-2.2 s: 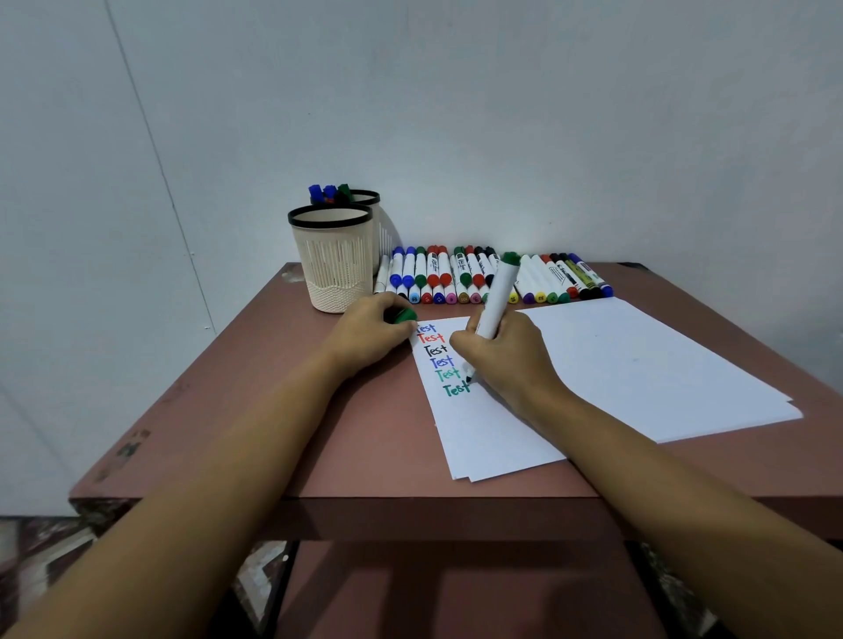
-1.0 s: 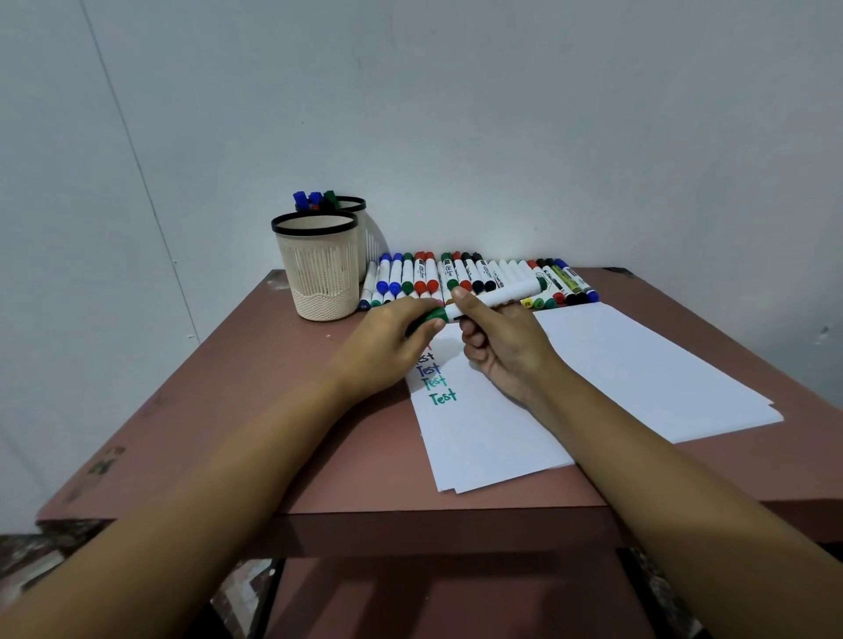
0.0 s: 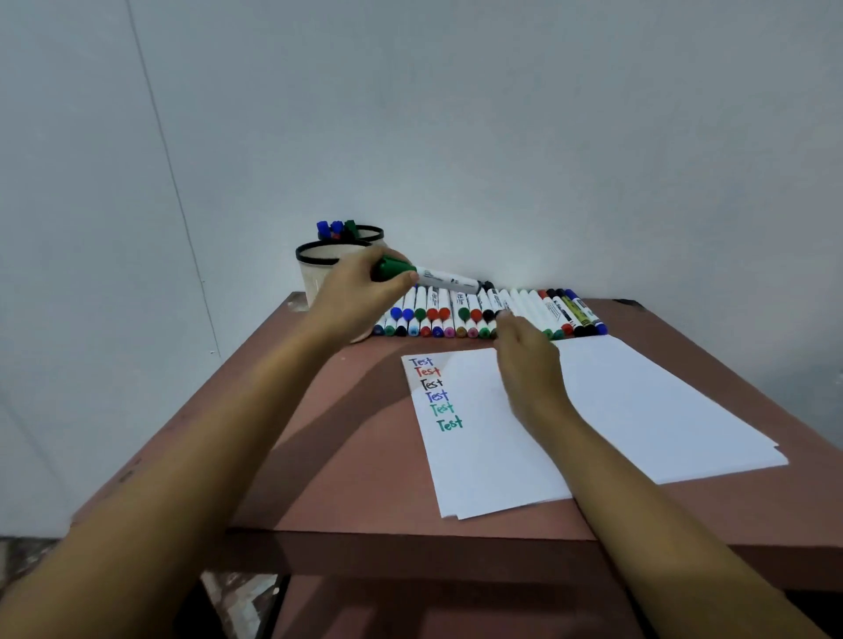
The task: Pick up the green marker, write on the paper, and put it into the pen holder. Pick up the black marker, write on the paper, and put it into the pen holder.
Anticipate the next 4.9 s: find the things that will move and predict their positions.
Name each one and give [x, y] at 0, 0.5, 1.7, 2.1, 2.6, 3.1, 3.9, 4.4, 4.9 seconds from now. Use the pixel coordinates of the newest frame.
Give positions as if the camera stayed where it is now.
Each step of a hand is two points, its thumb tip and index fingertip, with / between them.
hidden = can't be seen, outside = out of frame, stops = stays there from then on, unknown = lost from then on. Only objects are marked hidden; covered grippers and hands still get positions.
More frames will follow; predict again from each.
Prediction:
green marker: [432, 277] [341, 205] [357, 232] stops
black marker: [495, 302] [495, 302] [495, 302] [495, 302] [493, 293] [473, 307] [474, 332] stops
left hand: [415, 268]/[414, 265] [328, 193]/[328, 199] [429, 360]/[427, 344] [427, 360]/[427, 345] [426, 360]/[427, 345] [427, 349]/[424, 310] [455, 354]/[449, 347] [464, 342]/[453, 366] [460, 343]/[465, 346]
right hand: [504, 309]/[481, 330] [458, 362]/[459, 351] [463, 348]/[468, 367] [507, 303]/[509, 312] [513, 308]/[510, 314] [517, 297]/[511, 312] [467, 310]/[461, 339] [472, 308]/[462, 336] [473, 307]/[463, 332]

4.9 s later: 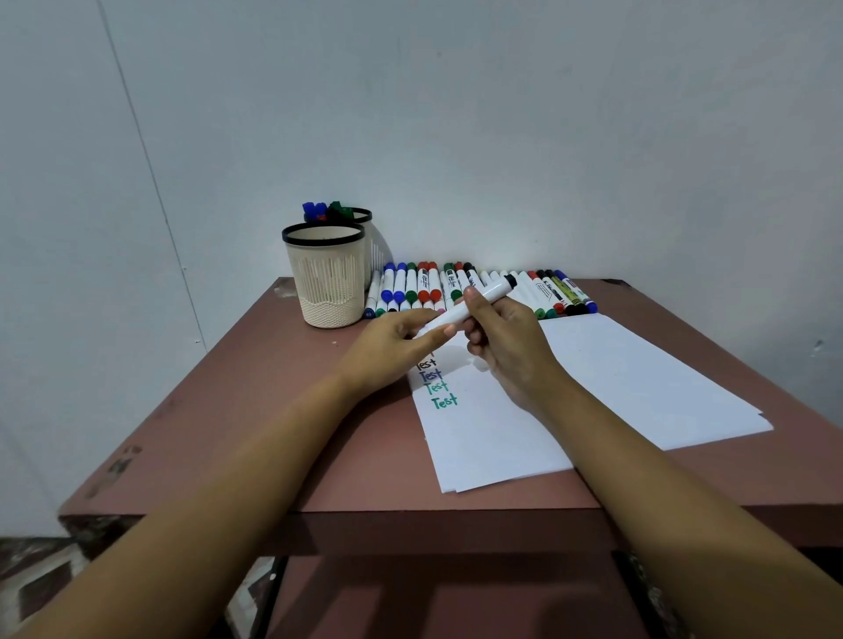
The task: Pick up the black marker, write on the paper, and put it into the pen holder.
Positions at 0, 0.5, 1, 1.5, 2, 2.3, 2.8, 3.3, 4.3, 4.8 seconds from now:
black marker: [464, 310] [504, 310] [499, 345] [489, 351] [490, 352] [493, 352] [496, 348] [499, 348] [503, 344] [528, 312]
left hand: [455, 323]/[459, 326] [399, 326]/[416, 305] [407, 330]/[409, 312] [412, 331]/[410, 312] [413, 331]/[411, 314] [413, 330]/[411, 314] [414, 330]/[412, 314] [414, 330]/[410, 314] [413, 330]/[412, 314] [416, 318]/[417, 298]
right hand: [467, 287]/[457, 311] [464, 304]/[476, 309] [460, 363]/[467, 367] [450, 373]/[464, 379] [449, 374]/[473, 384] [453, 369]/[475, 381] [455, 365]/[483, 377] [459, 364]/[486, 373] [465, 360]/[485, 370] [487, 297]/[487, 312]

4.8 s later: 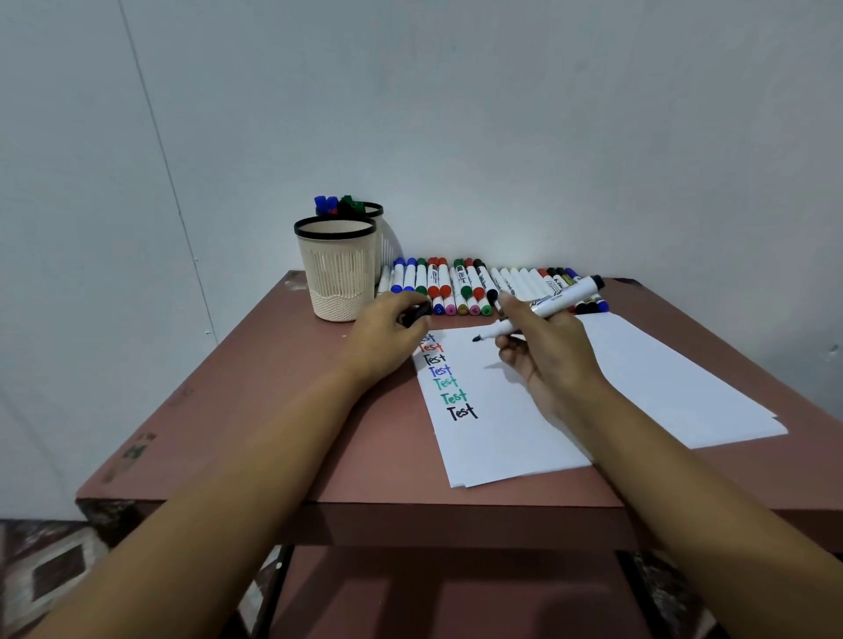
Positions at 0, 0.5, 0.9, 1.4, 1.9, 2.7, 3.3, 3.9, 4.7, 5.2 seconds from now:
black marker: [540, 310] [506, 288] [482, 295] [484, 301] [478, 290] [346, 160] [346, 183] [345, 202] stops
left hand: [426, 314]/[427, 293] [437, 320]/[438, 305] [447, 316]/[445, 299] [448, 314]/[453, 316] [446, 293]/[450, 290] [333, 138]/[333, 144] [384, 167]/[389, 160] [420, 334]/[419, 323] [422, 333]/[420, 321] [417, 319]/[414, 293]
right hand: [498, 293]/[498, 309] [479, 288]/[473, 293] [465, 287]/[463, 300] [460, 294]/[458, 311] [464, 278]/[458, 294] [458, 334]/[465, 333] [456, 334]/[458, 324] [451, 336]/[457, 325] [497, 286]/[502, 283] [516, 257]/[520, 257]

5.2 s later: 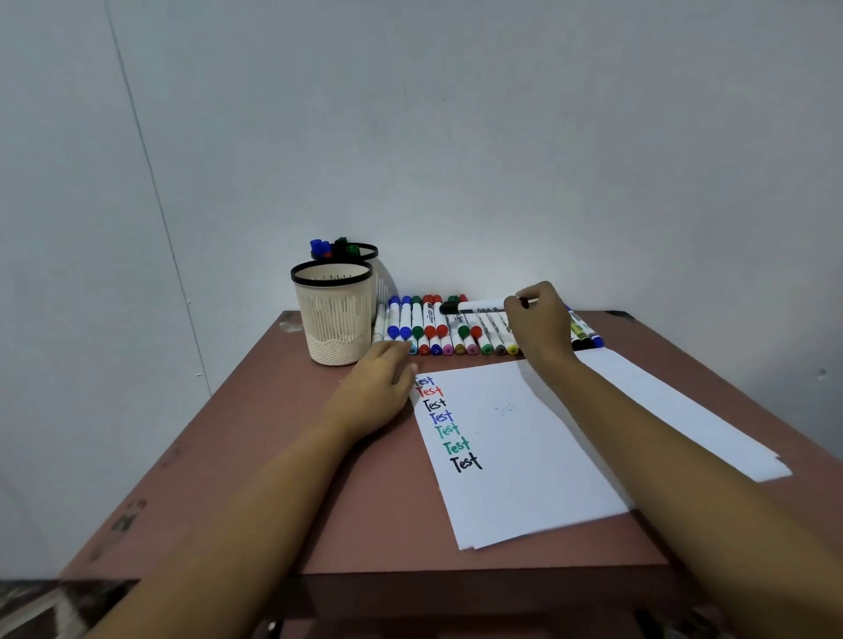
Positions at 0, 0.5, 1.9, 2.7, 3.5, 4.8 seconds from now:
black marker: [485, 306] [463, 353] [520, 351] [521, 414] [514, 416] [524, 413]
left hand: [416, 363]/[412, 335] [439, 368]/[434, 359] [389, 349]/[415, 351] [418, 370]/[413, 359] stops
right hand: [512, 298]/[516, 298] [489, 331]/[495, 325] [503, 339]/[505, 343] [471, 424]/[501, 437] [473, 427]/[505, 440] [485, 418]/[515, 437]

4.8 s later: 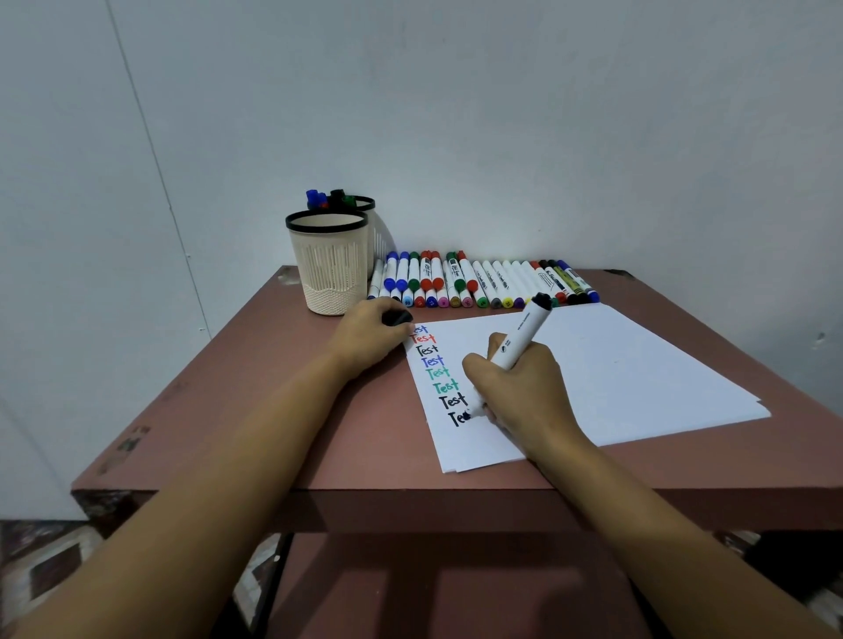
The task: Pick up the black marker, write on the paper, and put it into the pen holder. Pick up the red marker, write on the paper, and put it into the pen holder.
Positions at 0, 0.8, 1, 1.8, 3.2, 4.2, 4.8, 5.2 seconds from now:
black marker: [510, 350] [518, 345] [533, 343] [503, 280] [450, 270] [359, 191] stops
left hand: [412, 321]/[408, 310] [413, 321]/[411, 313] [411, 314]/[411, 302] [424, 316]/[423, 300] [423, 275]/[422, 268] [342, 172]/[337, 159] [403, 253]/[407, 251] [413, 324]/[410, 314]
right hand: [472, 358]/[500, 374] [487, 354]/[507, 370] [490, 347]/[509, 360] [467, 285]/[465, 288] [495, 248]/[469, 271] [447, 324]/[446, 311] [449, 325]/[446, 314] [450, 314]/[456, 331]

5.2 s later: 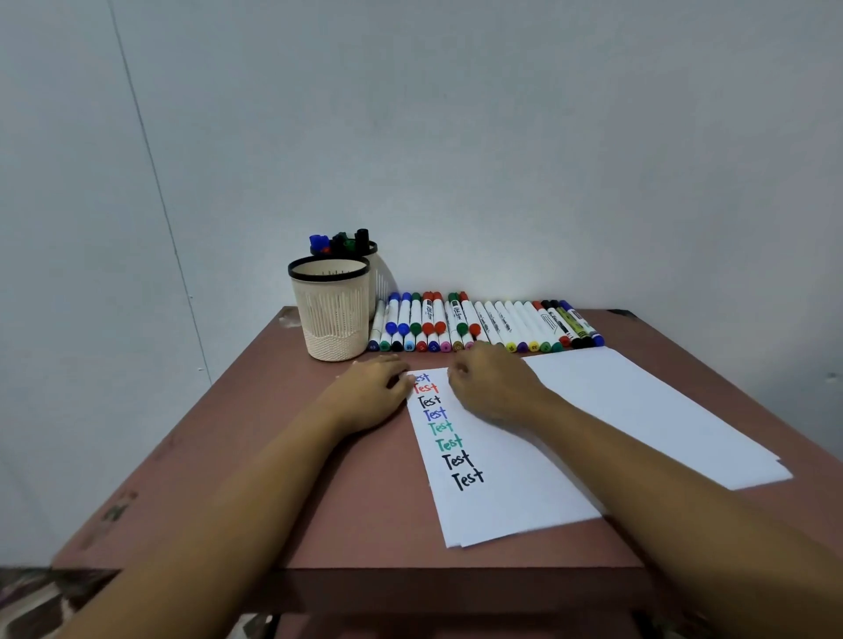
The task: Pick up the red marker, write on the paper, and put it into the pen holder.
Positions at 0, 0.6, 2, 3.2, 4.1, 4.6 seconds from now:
red marker: [469, 314] [469, 314] [476, 351] [471, 350] [513, 338] [525, 358]
left hand: [415, 372]/[412, 360] [415, 371]/[413, 360] [449, 363]/[438, 354] [462, 361]/[440, 366] [430, 337]/[415, 315] [403, 371]/[408, 335]
right hand: [452, 362]/[459, 378] [480, 322]/[484, 318] [465, 335]/[459, 359] [469, 331]/[462, 341] [519, 316]/[508, 326] [483, 341]/[479, 372]

